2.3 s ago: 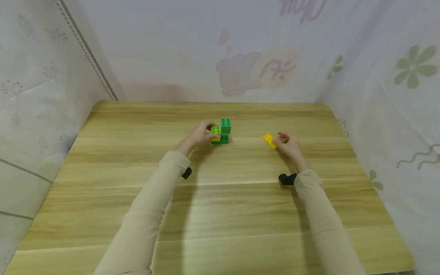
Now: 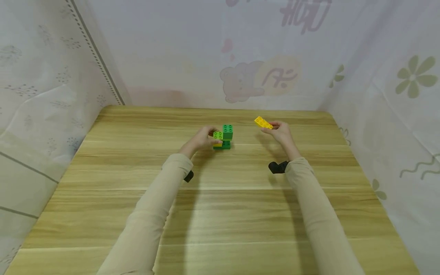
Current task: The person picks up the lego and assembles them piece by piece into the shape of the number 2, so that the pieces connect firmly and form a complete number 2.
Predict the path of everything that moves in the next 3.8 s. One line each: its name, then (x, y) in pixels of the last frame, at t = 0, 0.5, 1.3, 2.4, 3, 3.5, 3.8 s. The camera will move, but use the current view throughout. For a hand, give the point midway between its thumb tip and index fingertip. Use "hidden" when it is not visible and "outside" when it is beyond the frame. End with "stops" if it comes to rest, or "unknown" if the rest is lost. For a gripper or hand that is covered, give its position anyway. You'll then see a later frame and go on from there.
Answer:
flat yellow lego plate: (263, 123) (251, 114) (229, 106) (222, 124) stops
right hand: (260, 126) (248, 115) (225, 107) (218, 124) stops

